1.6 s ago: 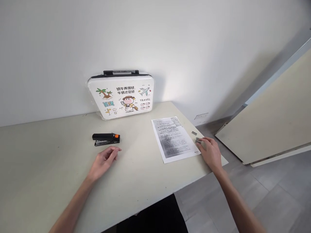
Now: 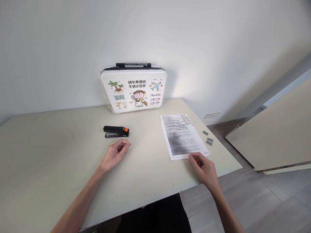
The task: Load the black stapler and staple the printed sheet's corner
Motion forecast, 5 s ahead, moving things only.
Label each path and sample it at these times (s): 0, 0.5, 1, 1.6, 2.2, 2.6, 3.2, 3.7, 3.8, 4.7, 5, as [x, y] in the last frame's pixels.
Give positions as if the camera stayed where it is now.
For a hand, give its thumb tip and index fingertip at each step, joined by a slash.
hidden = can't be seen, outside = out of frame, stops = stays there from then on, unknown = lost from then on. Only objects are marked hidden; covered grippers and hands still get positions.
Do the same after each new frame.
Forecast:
printed paper sheet: [183, 136] [183, 136] [183, 136] [180, 138] [157, 159] [152, 166] [152, 168] [151, 169] [151, 170] [131, 181] [123, 188]
left hand: [130, 145]/[129, 148] [129, 145]/[128, 149] [129, 145]/[128, 150] [129, 145]/[128, 149] [129, 145]/[128, 148] [131, 145]/[131, 148] [133, 149]/[131, 153] [131, 149]/[131, 150] [131, 148]/[131, 149] [125, 170]/[127, 150] [116, 177]/[119, 156]
right hand: [190, 157]/[190, 160] [189, 157]/[189, 160] [189, 158]/[188, 158] [186, 167]/[184, 153] [169, 196]/[164, 179] [180, 186]/[174, 169] [177, 184]/[173, 167] [173, 187]/[166, 170] [173, 188]/[166, 171] [148, 174]/[143, 158] [125, 145]/[128, 131]

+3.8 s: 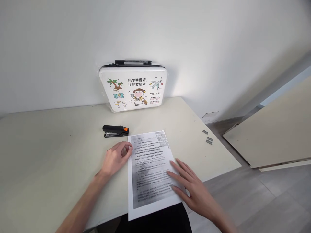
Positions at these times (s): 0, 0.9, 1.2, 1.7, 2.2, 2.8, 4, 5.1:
black stapler with orange button: [116, 131] [116, 131] [116, 131] [140, 136] [165, 155] stops
printed paper sheet: [152, 170] [131, 181] [123, 189] [94, 191] [101, 175] [106, 170] stops
short metal staple strip: hidden hidden hidden [122, 128] [122, 128] [122, 128] [123, 127] [145, 156]
left hand: [131, 148]/[131, 148] [125, 170]/[127, 149] [116, 177]/[119, 156] [90, 175]/[98, 160] [100, 165]/[103, 149] [150, 162]/[152, 154] [123, 126]/[123, 127] [145, 158]/[147, 155]
right hand: [174, 187]/[167, 171] [148, 174]/[144, 158] [125, 144]/[127, 131] [145, 140]/[147, 135] [173, 157]/[170, 150] [178, 146]/[171, 145] stops

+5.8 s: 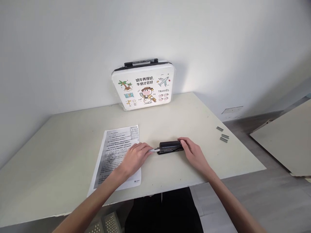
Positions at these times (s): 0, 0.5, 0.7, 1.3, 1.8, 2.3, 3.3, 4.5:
black stapler with orange button: [171, 147] [171, 149] [171, 151] [171, 151] [171, 150] [171, 150] [168, 152] [163, 154]
printed paper sheet: [118, 158] [118, 158] [118, 158] [118, 158] [117, 159] [132, 170] [139, 177] [140, 179]
left hand: [152, 151]/[153, 151] [149, 156]/[150, 155] [155, 158]/[155, 156] [163, 156]/[158, 150] [128, 128]/[124, 129] [140, 134]/[137, 133] [156, 175]/[163, 163] [157, 177]/[162, 164]
right hand: [183, 142]/[178, 141] [176, 150]/[175, 144] [176, 151]/[175, 146] [176, 151]/[176, 146] [176, 151]/[175, 147] [176, 151]/[175, 146] [162, 140]/[160, 140] [157, 143]/[156, 144]

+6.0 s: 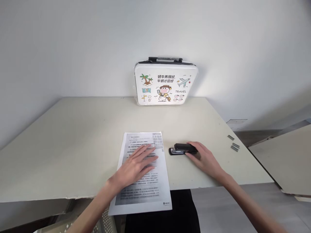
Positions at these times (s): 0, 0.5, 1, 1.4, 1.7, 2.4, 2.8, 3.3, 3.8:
black stapler with orange button: [183, 149] [188, 148] [213, 162] [216, 161] [195, 153] [161, 124] stops
printed paper sheet: [142, 170] [146, 166] [192, 140] [206, 138] stops
left hand: [153, 168]/[158, 158] [133, 177]/[139, 158] [190, 155]/[185, 136] [194, 140]/[192, 130] [161, 131]/[161, 128] [146, 120]/[146, 122] [145, 120]/[145, 122] [140, 118]/[140, 120] [143, 118]/[144, 120]
right hand: [188, 153]/[187, 145] [195, 153]/[195, 148] [219, 171]/[222, 166] [222, 171]/[224, 167] [202, 160]/[202, 155] [166, 126]/[166, 123] [172, 120]/[166, 123] [172, 121]/[166, 122] [166, 129]/[166, 125]

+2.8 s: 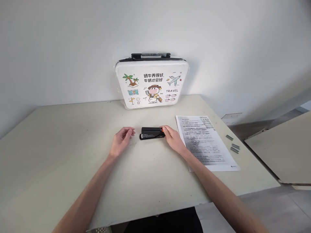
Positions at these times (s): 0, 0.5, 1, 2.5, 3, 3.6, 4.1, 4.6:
black stapler with orange button: [152, 133] [153, 133] [154, 134] [153, 136] [154, 136] [145, 126] [128, 123] [128, 123]
left hand: [132, 129]/[134, 131] [127, 127]/[128, 129] [130, 129]/[132, 130] [133, 135]/[136, 129] [136, 138]/[138, 131] [126, 132]/[130, 132] stops
right hand: [164, 128]/[158, 130] [164, 128]/[158, 129] [158, 138]/[159, 133] [166, 138]/[157, 138] [162, 137]/[160, 135] [148, 130]/[149, 125] [137, 130]/[134, 117] [135, 127]/[134, 118]

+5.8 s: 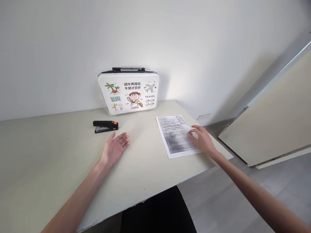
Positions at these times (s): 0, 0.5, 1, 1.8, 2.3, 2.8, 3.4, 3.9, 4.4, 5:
printed paper sheet: [177, 136] [177, 136] [175, 136] [139, 164] [126, 172] stops
short metal staple strip: [161, 136] [197, 130] [197, 130] [197, 130] [197, 130] hidden hidden hidden hidden hidden
left hand: [116, 133]/[124, 133] [118, 133]/[125, 132] [121, 132]/[127, 132] [133, 149]/[130, 138] [118, 150]/[119, 145] [118, 151]/[119, 145] stops
right hand: [188, 134]/[187, 133] [193, 139]/[191, 134] [187, 148]/[183, 143] [200, 157]/[198, 146] [194, 132]/[200, 126] [172, 134]/[170, 131] [174, 142]/[177, 133] [158, 135]/[155, 130] [133, 127]/[130, 126] [124, 119]/[121, 121]

